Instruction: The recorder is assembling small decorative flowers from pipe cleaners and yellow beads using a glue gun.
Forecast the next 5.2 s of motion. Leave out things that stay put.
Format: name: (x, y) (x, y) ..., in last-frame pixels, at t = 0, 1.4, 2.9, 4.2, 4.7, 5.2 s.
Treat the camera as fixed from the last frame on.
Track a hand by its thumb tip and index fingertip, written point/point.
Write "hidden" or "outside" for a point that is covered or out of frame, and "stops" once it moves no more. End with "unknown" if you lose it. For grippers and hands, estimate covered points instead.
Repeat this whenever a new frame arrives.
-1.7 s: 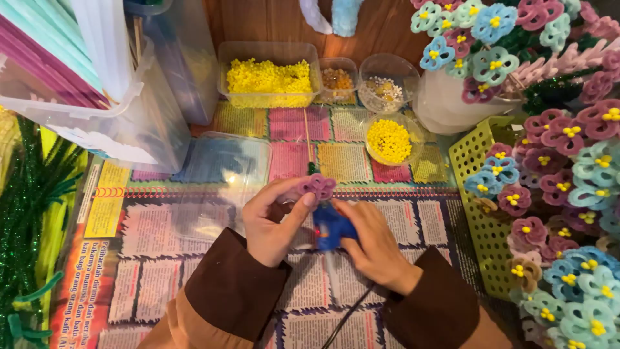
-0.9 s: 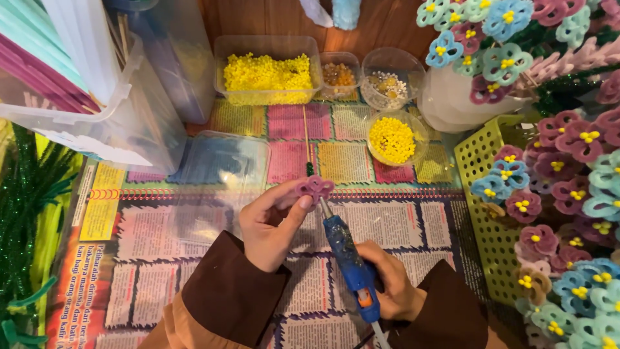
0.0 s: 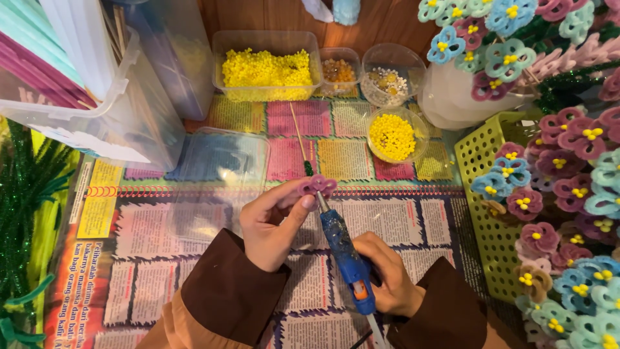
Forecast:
blue hot glue gun: (346, 255) (346, 256) (345, 256) (358, 220) (302, 234) (242, 195)
left hand: (309, 200)/(313, 177) (309, 200)/(312, 177) (307, 198)/(311, 178) (301, 195)/(300, 178) (310, 201)/(309, 182) (309, 194)/(307, 177)
right hand: (352, 281)/(350, 247) (351, 283)/(349, 249) (348, 278)/(347, 250) (357, 249)/(364, 215) (310, 246)/(295, 208) (359, 149)/(356, 141)

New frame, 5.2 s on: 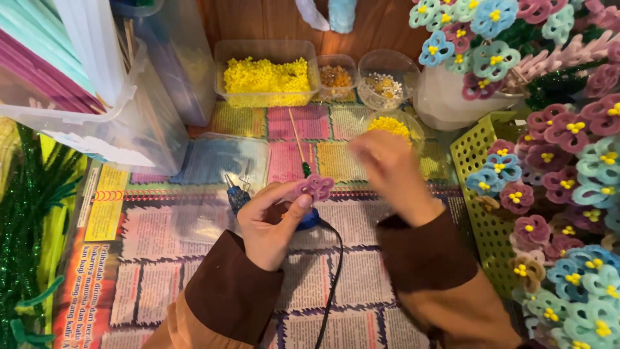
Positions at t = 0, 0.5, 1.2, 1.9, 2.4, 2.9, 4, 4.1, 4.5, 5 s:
right hand: (355, 155)/(352, 148) (395, 151)/(392, 146) (400, 134)/(397, 126) (339, 189)/(332, 180) (322, 197)/(318, 186) (324, 192)/(315, 181) (350, 179)/(346, 168) (383, 150)/(378, 141) (386, 151)/(385, 145) (390, 146)/(388, 141)

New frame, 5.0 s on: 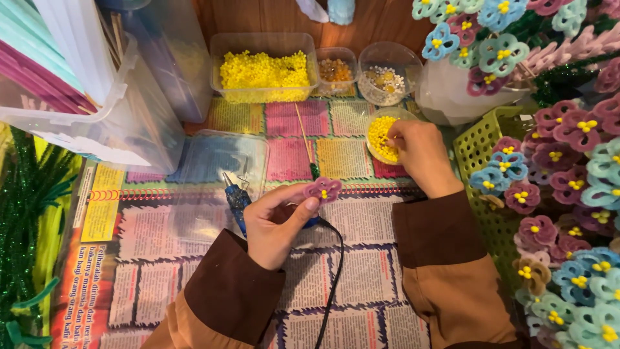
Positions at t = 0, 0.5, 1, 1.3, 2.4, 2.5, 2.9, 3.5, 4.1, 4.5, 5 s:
right hand: (394, 142)/(392, 136) (393, 131)/(393, 123) (401, 131)/(399, 127) (397, 140)/(391, 132) (393, 133)/(392, 128) (394, 131)/(394, 126) (394, 126)/(396, 124) (338, 202)/(330, 188) (326, 202)/(320, 188) (326, 205)/(321, 192) (331, 203)/(323, 190)

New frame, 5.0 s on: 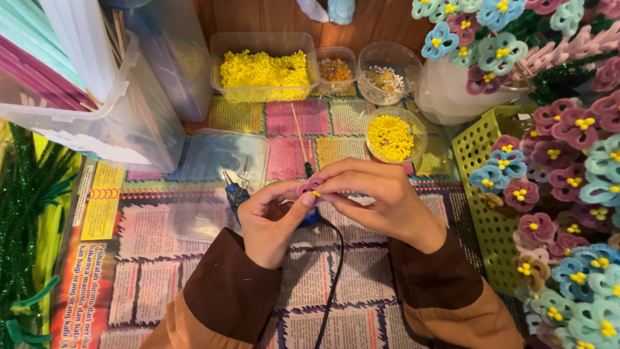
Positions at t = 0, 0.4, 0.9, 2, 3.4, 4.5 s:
purple pipe-cleaner flower on a stick: (314, 185) (313, 185) (319, 184) (315, 187) (355, 195) (452, 159)
left hand: (308, 198)/(306, 185) (307, 197)/(307, 185) (308, 196)/(308, 183) (308, 199)/(308, 185) (269, 189)/(292, 179) (274, 188)/(300, 190)
right hand: (329, 201)/(321, 187) (330, 199)/(322, 187) (331, 195)/(331, 174) (328, 196)/(327, 171) (350, 209)/(353, 182) (435, 163)/(462, 165)

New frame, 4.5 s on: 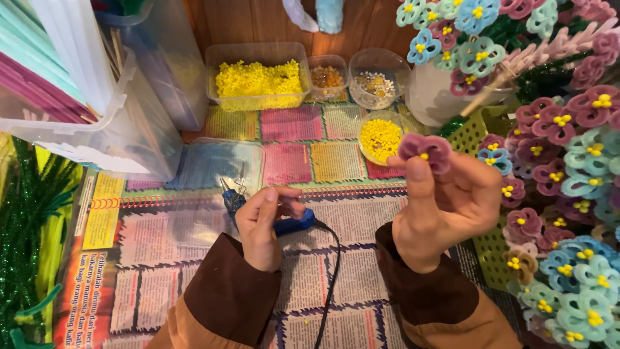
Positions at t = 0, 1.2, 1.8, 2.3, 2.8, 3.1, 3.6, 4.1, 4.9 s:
blue hot glue gun: (237, 205) (237, 205) (237, 205) (237, 205) (237, 205) (237, 205) (237, 205) (237, 205) (251, 196)
purple pipe-cleaner flower on a stick: (424, 153) (497, 81) (487, 87) stops
purple pipe-cleaner flower on a stick: (521, 7) (521, 7) (521, 7) (521, 7) outside outside (384, 217) (297, 193) (301, 191)
left hand: (268, 191)/(294, 193) (272, 192)/(295, 196) (273, 194)/(296, 198) (282, 195)/(300, 199) (285, 196)/(300, 198) (285, 196)/(300, 198) (283, 198)/(293, 189) (301, 202)/(296, 183) (300, 205)/(296, 177)
right hand: (419, 161)/(444, 162) (509, 84)/(488, 80) (520, 88)/(464, 116) (485, 43)/(521, 7) (480, 26)/outside (565, 29)/(570, 10) (401, 226)/(423, 218) (316, 195)/(311, 181) (289, 233)/(279, 215)

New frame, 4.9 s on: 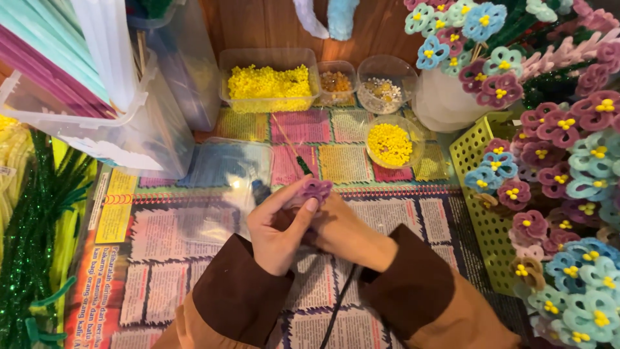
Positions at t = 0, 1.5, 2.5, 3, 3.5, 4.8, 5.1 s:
blue hot glue gun: (263, 195) (347, 258) (346, 260) (344, 258) (345, 259) (347, 229) (303, 249)
right hand: (299, 232)/(289, 214) (350, 290)/(353, 248) (351, 288)/(352, 251) (352, 283)/(351, 252) (353, 284)/(352, 252) (359, 252)/(360, 218) (313, 257)/(297, 223)

